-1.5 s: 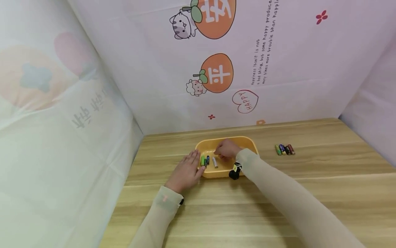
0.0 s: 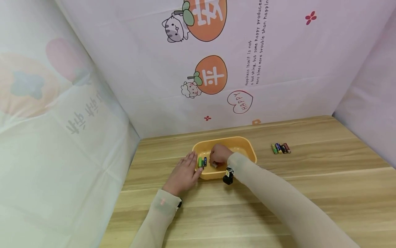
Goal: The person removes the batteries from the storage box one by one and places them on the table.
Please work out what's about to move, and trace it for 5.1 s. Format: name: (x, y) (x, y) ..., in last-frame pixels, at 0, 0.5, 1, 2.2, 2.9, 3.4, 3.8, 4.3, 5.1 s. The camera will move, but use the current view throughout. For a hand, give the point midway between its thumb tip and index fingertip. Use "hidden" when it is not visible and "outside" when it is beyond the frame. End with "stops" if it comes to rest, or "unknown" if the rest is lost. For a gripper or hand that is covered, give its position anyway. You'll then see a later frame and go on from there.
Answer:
white battery: (214, 164) (213, 163) (212, 160) (218, 153) (226, 149) (234, 146) (245, 141) (255, 141) (271, 141)
right hand: (215, 163) (215, 160) (213, 156) (219, 150) (228, 146) (236, 142) (246, 138) (256, 137) (272, 137)

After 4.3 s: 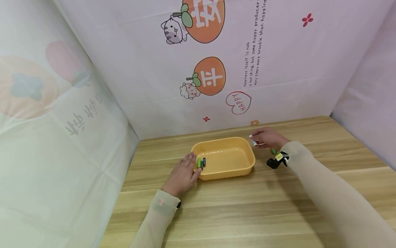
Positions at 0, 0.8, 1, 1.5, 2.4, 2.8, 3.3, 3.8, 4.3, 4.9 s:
white battery: (253, 141) (269, 141) (274, 142) (281, 142) (288, 146) stops
right hand: (254, 137) (271, 137) (275, 138) (283, 138) (290, 142) stops

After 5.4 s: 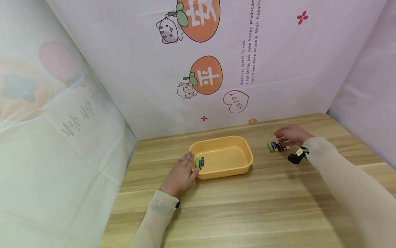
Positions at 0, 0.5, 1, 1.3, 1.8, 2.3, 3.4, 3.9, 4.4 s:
right hand: (278, 133) (266, 130) (255, 129) (246, 132) (233, 138) (224, 142) (210, 153) (207, 156) (206, 159)

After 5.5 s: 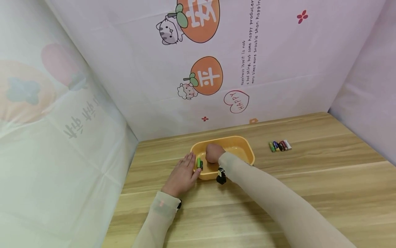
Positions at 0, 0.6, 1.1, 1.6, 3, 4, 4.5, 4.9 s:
dark blue battery: hidden (208, 156) (209, 155) (211, 153) (232, 145) (250, 144) (259, 144) (266, 143)
right hand: (213, 158) (208, 154) (209, 153) (212, 150) (232, 142) (251, 140) (260, 140) (266, 138)

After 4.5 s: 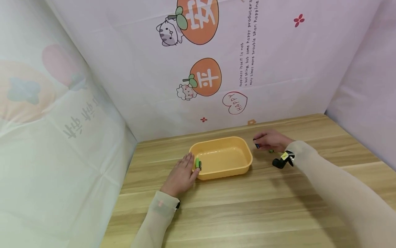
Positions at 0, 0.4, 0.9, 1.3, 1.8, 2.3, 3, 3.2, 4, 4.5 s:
dark blue battery: (257, 144) (264, 143) (271, 141) (277, 141) (283, 141) (289, 144) stops
right hand: (258, 140) (264, 139) (271, 136) (278, 136) (283, 136) (290, 139) (290, 143) stops

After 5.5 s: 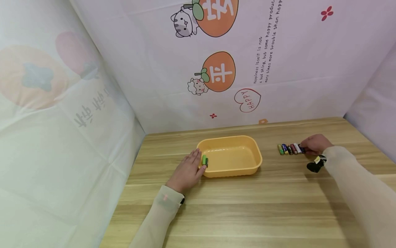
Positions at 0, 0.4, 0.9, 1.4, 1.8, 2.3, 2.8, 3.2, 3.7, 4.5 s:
right hand: (304, 146) (304, 146) (304, 146) (302, 138) (295, 135) (282, 130) (269, 131) (259, 132) (244, 137) (231, 142)

